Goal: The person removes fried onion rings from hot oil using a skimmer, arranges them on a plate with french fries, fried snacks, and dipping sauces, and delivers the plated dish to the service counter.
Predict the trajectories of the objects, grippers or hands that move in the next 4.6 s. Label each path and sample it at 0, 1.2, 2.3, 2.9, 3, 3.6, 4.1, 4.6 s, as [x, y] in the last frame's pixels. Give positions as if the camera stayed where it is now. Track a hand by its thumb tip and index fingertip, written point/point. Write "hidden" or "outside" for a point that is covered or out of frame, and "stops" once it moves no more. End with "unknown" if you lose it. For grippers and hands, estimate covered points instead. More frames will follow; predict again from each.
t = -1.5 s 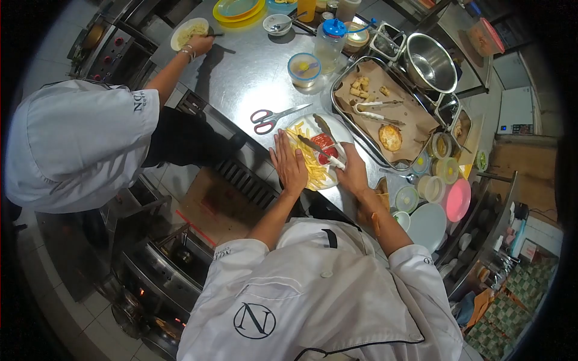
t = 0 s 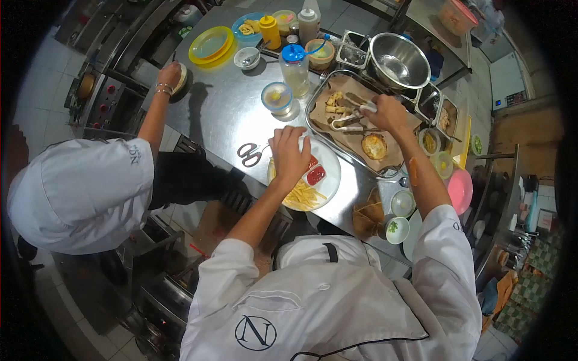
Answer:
white-handled metal tongs: [361, 105] [364, 185] [354, 199] [358, 201] [360, 199] [351, 190] [377, 127] [357, 104]
small fried snack piece: hidden [341, 173] [334, 185] [334, 184] [335, 184] hidden hidden hidden
left hand: [306, 136]/[304, 129] [337, 112]/[336, 105] [325, 186]/[323, 179] [324, 190]/[326, 172] [323, 189]/[325, 171] [322, 190]/[323, 168] [324, 192]/[325, 172] [318, 196]/[310, 176]
right hand: [365, 109]/[375, 103] [382, 183]/[377, 195] [365, 194]/[357, 209] [374, 201]/[368, 214] [375, 204]/[375, 208] [362, 197]/[362, 186] [382, 139]/[388, 127] [364, 109]/[370, 101]

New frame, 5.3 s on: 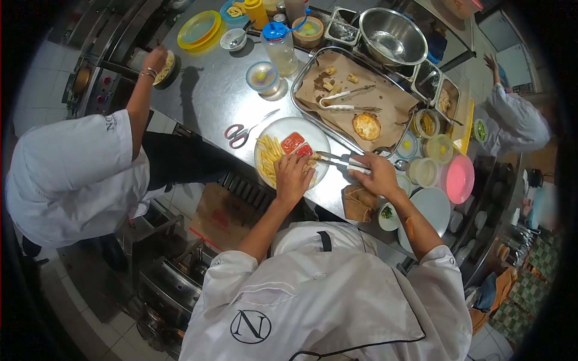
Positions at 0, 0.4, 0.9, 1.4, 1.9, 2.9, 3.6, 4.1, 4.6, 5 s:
white-handled metal tongs: [342, 161] [365, 89] [363, 75] [359, 168] [348, 174] [348, 174] [340, 177] [374, 153] [368, 81] [359, 161]
handful of fried snack pieces: [328, 83] [328, 83] [332, 85] [321, 96] [310, 169] stops
small fried snack piece: [353, 79] [353, 79] [353, 79] [353, 79] [353, 79] [353, 79] [353, 79] [353, 79] [349, 76] [330, 151]
left hand: [312, 167]/[309, 155] [312, 133]/[309, 124] [325, 79]/[322, 77] [323, 98]/[320, 90] [314, 176]/[311, 168] [315, 172]/[314, 166] [314, 177]/[310, 167] [312, 178]/[307, 169] [301, 166]/[294, 159] [324, 147]/[322, 147]
right hand: [355, 170]/[358, 156] [375, 97]/[377, 82] [374, 81]/[377, 69] [375, 176]/[377, 162] [360, 182]/[359, 166] [358, 182]/[364, 173] [355, 186]/[352, 170] [379, 157]/[384, 142] [377, 88]/[383, 78] [378, 174]/[379, 157]

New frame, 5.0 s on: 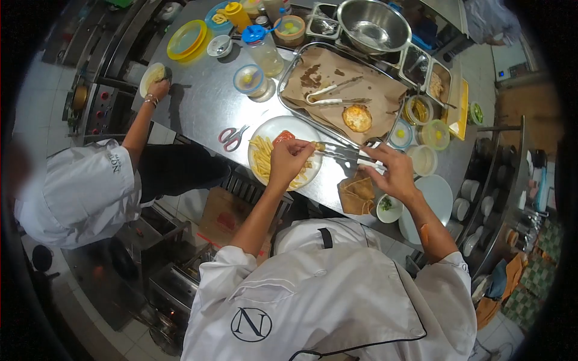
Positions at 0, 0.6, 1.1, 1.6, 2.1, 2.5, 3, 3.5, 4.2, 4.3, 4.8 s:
white-handled metal tongs: [349, 153] [380, 164] [380, 144] [370, 129] [381, 135] stops
red and grey kitchen scissors: [235, 136] [235, 136] [235, 136] [241, 132] [262, 119] [359, 112] [383, 148] [363, 142] [357, 134] stops
small fried snack piece: [319, 146] [323, 161] hidden hidden hidden hidden hidden hidden hidden hidden hidden
fried spring roll: hidden hidden hidden hidden hidden hidden hidden [331, 72] [330, 97] [329, 97] [324, 95]
left hand: [311, 143]/[310, 143] [321, 158]/[318, 157] [314, 158]/[312, 153] [238, 138]/[233, 125] [266, 116]/[268, 119] [351, 99]/[355, 102] [327, 82]/[316, 74] [316, 63]/[316, 70] [323, 89]/[320, 98] [323, 89]/[321, 98] [318, 89]/[317, 93]
right hand: [367, 166]/[366, 148] [387, 174]/[391, 155] [385, 159]/[391, 140] [370, 136]/[381, 118] [306, 139]/[302, 134] [349, 127]/[342, 125] [383, 161]/[380, 155] [368, 158]/[366, 160] [363, 142]/[356, 154] [361, 142]/[356, 154] [357, 139]/[363, 151]

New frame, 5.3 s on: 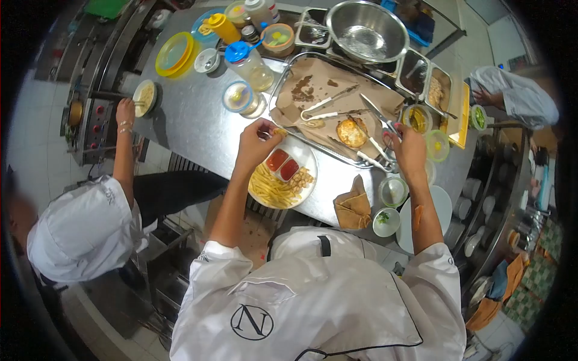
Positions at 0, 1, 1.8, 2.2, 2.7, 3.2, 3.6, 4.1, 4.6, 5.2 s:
red and grey kitchen scissors: [384, 122] [327, 130] hidden hidden hidden hidden hidden hidden hidden hidden
fried spring roll: [280, 132] [245, 156] hidden hidden hidden hidden hidden hidden hidden hidden
wire skimmer with wooden handle: hidden hidden [173, 347] [173, 347] [173, 347] [173, 350] [173, 353] outside [204, 360] [220, 360]
fried onion rings: hidden hidden [214, 345] [214, 345] [214, 345] [214, 345] [214, 345] [214, 345] [214, 345] [225, 349]
left hand: [281, 133]/[275, 129] [233, 166]/[229, 163] [231, 259]/[226, 258] [289, 290]/[295, 289] [306, 303]/[311, 296] [290, 297]/[291, 290] [274, 290]/[274, 283] [285, 293]/[284, 288] [295, 292]/[292, 288] [297, 287]/[297, 284]
right hand: [389, 132]/[397, 128] [279, 137]/[273, 128] [208, 190]/[203, 182] [221, 273]/[211, 271] [164, 298]/[161, 294] [140, 323]/[142, 316] [148, 333]/[150, 330] [162, 346]/[161, 346] [169, 349]/[167, 348] [193, 352]/[195, 348]

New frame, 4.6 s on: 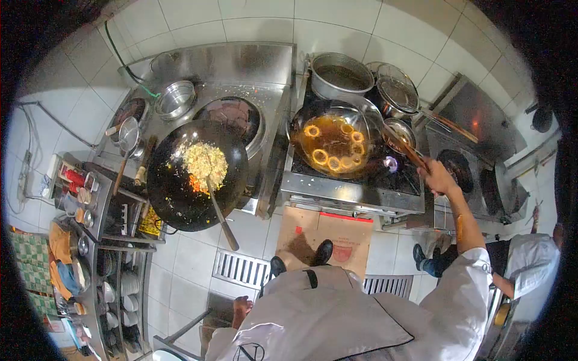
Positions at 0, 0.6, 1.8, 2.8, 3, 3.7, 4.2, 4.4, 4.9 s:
wire skimmer with wooden handle: [352, 122] [322, 136] [323, 137] [324, 137] [337, 123] [336, 135] [333, 133] [331, 131] [328, 131]
fried onion rings: [337, 146] [319, 141] [322, 138] [321, 138] [330, 125] [330, 135] [326, 134] [324, 131] [322, 131]
left hand: [245, 288]/[249, 290] [245, 287]/[247, 289] [247, 283]/[248, 284] [258, 285]/[261, 281] [303, 246]/[306, 242] [351, 195]/[351, 204] [359, 197]/[358, 210] [360, 197]/[359, 209] [357, 202]/[355, 212]
right hand: [420, 166]/[422, 162] [374, 184]/[370, 189] [377, 190]/[370, 196] [372, 195]/[368, 199] [374, 205]/[368, 214] [450, 142]/[445, 145] [446, 123]/[444, 127] [439, 120]/[438, 122] [437, 116]/[434, 107]

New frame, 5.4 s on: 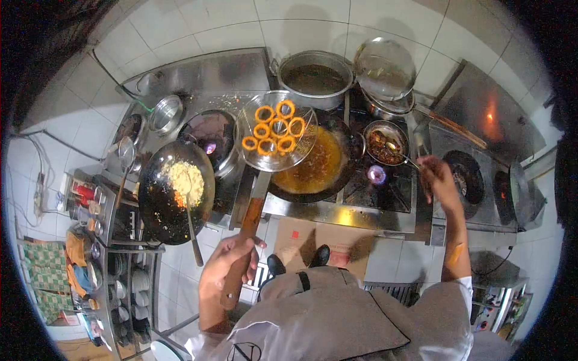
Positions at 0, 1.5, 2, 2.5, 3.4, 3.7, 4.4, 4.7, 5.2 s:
wire skimmer with wooden handle: [276, 131] [227, 146] [236, 151] [233, 152] [230, 145] [230, 145] [229, 148] [234, 146] [239, 143]
fried onion rings: [274, 129] [225, 145] [234, 151] [232, 151] [228, 143] [228, 142] [227, 147] [232, 145] [238, 142]
fine mesh strainer: [385, 69] [332, 126] [298, 171] [312, 140] [287, 157] [320, 131] [292, 167] [285, 170] [333, 140]
left hand: [252, 237]/[262, 244] [216, 242]/[228, 246] [222, 240]/[235, 246] [220, 242]/[232, 247] [217, 237]/[229, 242] [217, 238]/[228, 243] [216, 237]/[228, 242] [219, 236]/[230, 242] [219, 235]/[232, 240]
right hand: [422, 166]/[419, 154] [387, 185]/[379, 166] [357, 219]/[351, 201] [361, 213]/[354, 191] [335, 210]/[330, 193] [366, 191]/[363, 170] [350, 215]/[342, 198] [344, 223]/[337, 204] [387, 194]/[380, 175]

